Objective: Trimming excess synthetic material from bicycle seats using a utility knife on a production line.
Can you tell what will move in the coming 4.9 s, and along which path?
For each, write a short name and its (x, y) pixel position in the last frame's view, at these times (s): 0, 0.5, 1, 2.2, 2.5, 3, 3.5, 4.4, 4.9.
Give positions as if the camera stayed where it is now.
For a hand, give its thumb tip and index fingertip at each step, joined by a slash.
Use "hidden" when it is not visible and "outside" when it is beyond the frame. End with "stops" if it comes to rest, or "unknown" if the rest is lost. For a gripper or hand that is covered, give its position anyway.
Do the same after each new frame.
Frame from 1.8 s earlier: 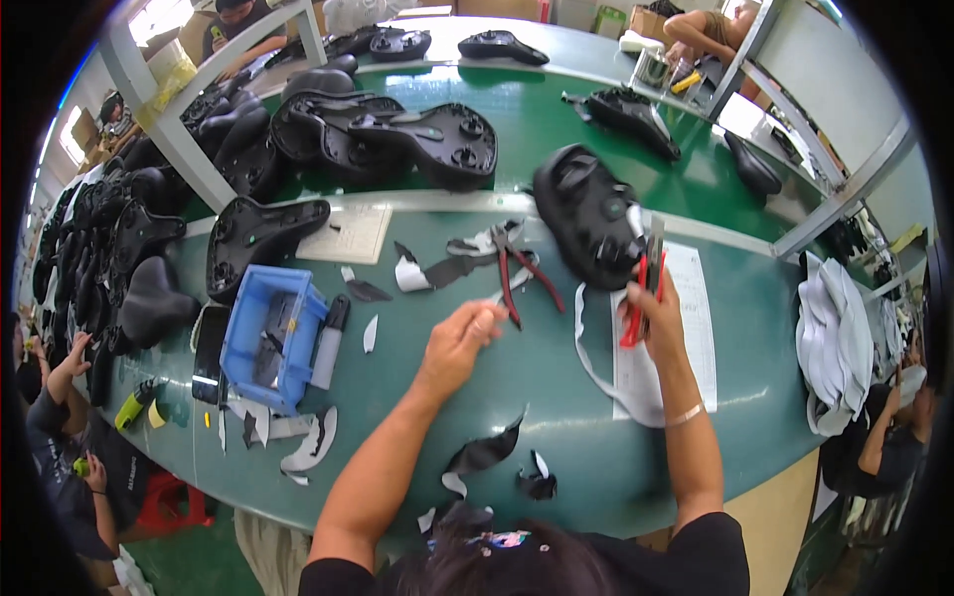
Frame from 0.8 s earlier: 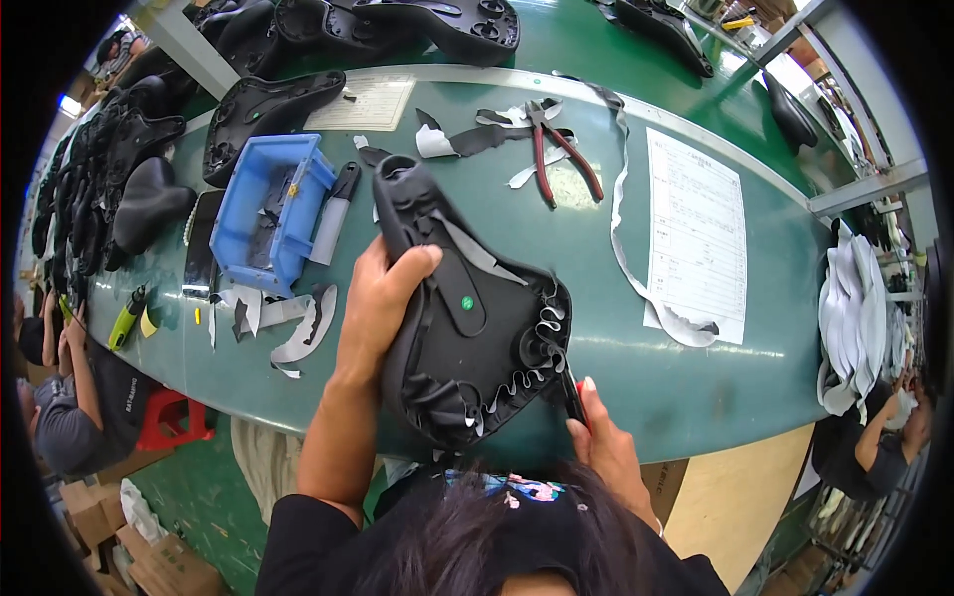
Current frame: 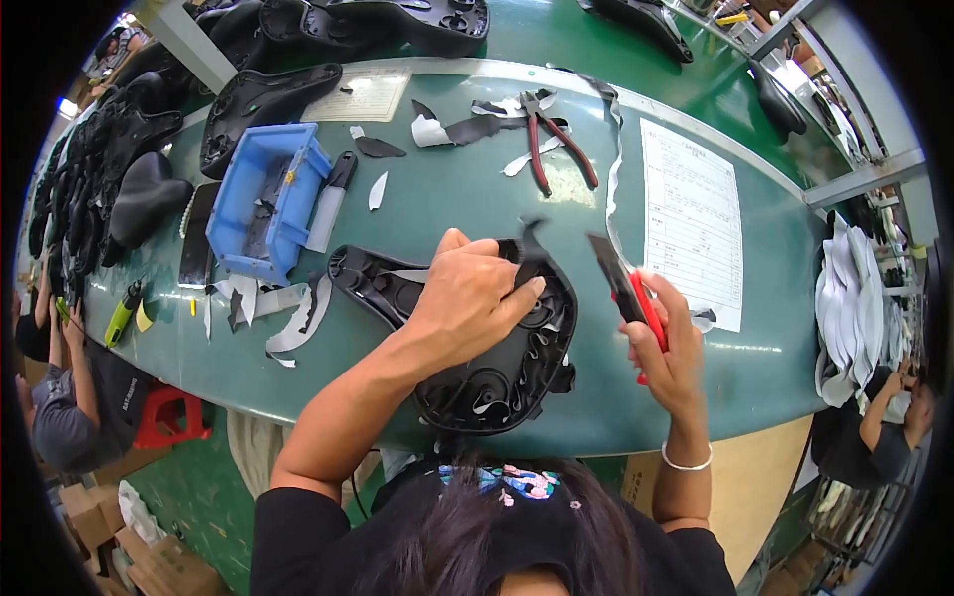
red utility knife: (632, 298) (585, 348) (584, 328) (587, 334) (576, 306) (640, 371) (694, 167) (647, 260) (649, 311)
black bicycle seat: (477, 335) (479, 321) (468, 311) (469, 365) (484, 370) (481, 370) outside outside hidden
black bicycle seat: (647, 22) (647, 22) (647, 22) (647, 22) (647, 22) (647, 22) (647, 22) (526, 140) (492, 247)
black and grey cover offcut: (529, 253) (438, 221) (480, 190) (368, 270) (497, 255) (454, 314) (476, 310) hidden hidden
left hand: (537, 293)/(512, 291) (470, 229)/(462, 244) (488, 178)/(466, 202) (270, 231)/(325, 208) (551, 202)/(544, 223) (477, 321)/(461, 293) (537, 217)/(543, 205) (422, 98)/(451, 91) (584, 269)/(553, 278)
right hand: (610, 332)/(631, 267) (588, 382)/(601, 328) (596, 355)/(597, 301) (618, 369)/(598, 316) (624, 346)/(596, 296) (631, 387)/(653, 342) (670, 172)/(683, 166) (615, 264)/(634, 240) (635, 335)/(652, 297)

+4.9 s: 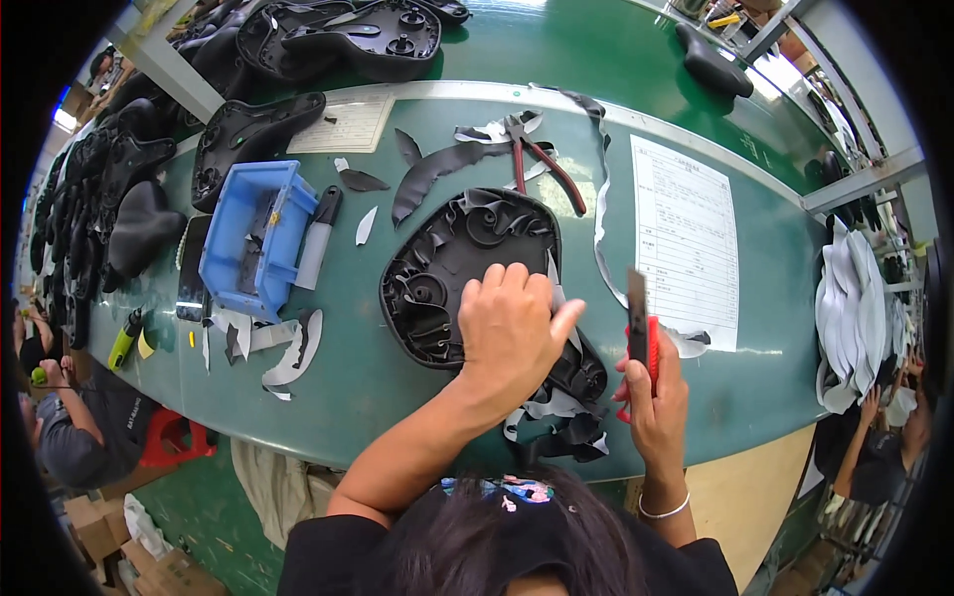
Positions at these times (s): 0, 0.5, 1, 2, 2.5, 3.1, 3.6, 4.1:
red utility knife: (639, 340) (591, 354) (602, 382) (574, 331) (556, 422) (569, 312) (568, 365) (561, 302)
black bicycle seat: (477, 283) (474, 286) (492, 303) (427, 344) (407, 382) (440, 398) (455, 389) (465, 359)
black and white cover offcut: hidden hidden hidden hidden hidden (522, 325) (493, 284) hidden
left hand: (571, 301)/(541, 311) (545, 304)/(534, 310) (483, 342)/(482, 345) (452, 258)/(449, 242) (390, 315)/(395, 299) (506, 352)/(495, 297) (484, 281)/(498, 299) (481, 267)/(466, 252)
right hand: (625, 365)/(644, 324) (612, 389)/(595, 340) (594, 373)/(588, 369) (587, 360)/(555, 320) (552, 454)/(565, 402) (536, 356)/(553, 290) (587, 401)/(574, 353) (574, 329)/(560, 278)

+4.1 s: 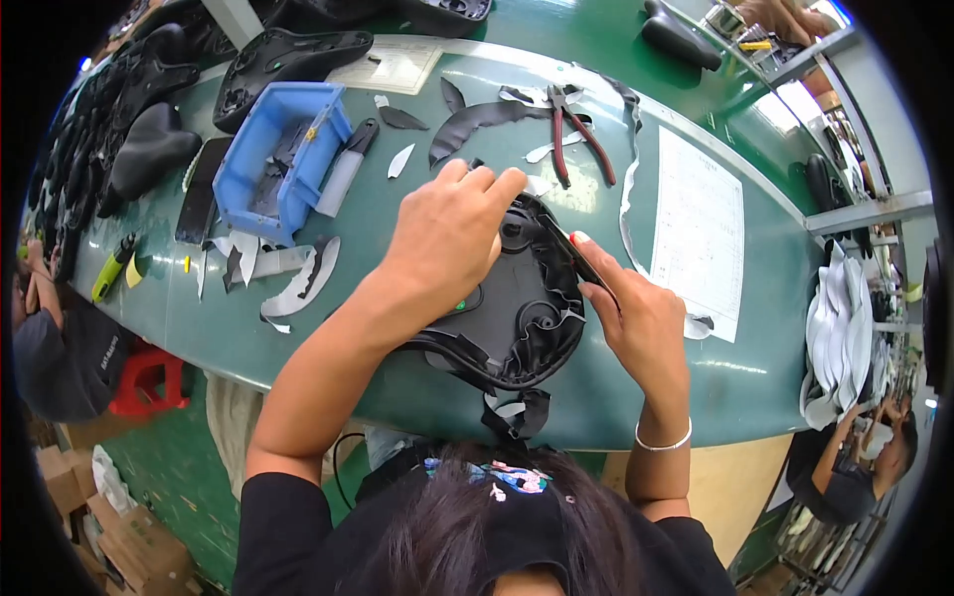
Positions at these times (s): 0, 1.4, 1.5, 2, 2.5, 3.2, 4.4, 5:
red utility knife: (581, 261) (598, 386) (594, 395) (677, 285) (692, 93) (620, 191) (604, 365) (595, 272)
black bicycle seat: (492, 298) (486, 370) (486, 370) outside outside stops
black bicycle seat: (680, 39) (680, 39) (680, 39) (680, 39) (680, 39) (640, 49) (480, 308) (480, 342)
black and white cover offcut: hidden (464, 159) (335, 97) hidden hidden hidden hidden hidden
left hand: (511, 213)/(501, 195) (331, 47)/(353, 92) (161, 125)/(210, 139) (450, 104)/(430, 90) (512, 94)/(505, 87) (505, 94)/(488, 95) (434, 218)/(424, 206) (551, 305)/(549, 263)
right hand: (590, 289)/(584, 236) (605, 420)/(613, 366) (596, 431)/(610, 374) (675, 279)/(674, 272) (677, 84)/(673, 80) (613, 186)/(616, 160) (584, 387)/(617, 336) (562, 321)/(578, 244)

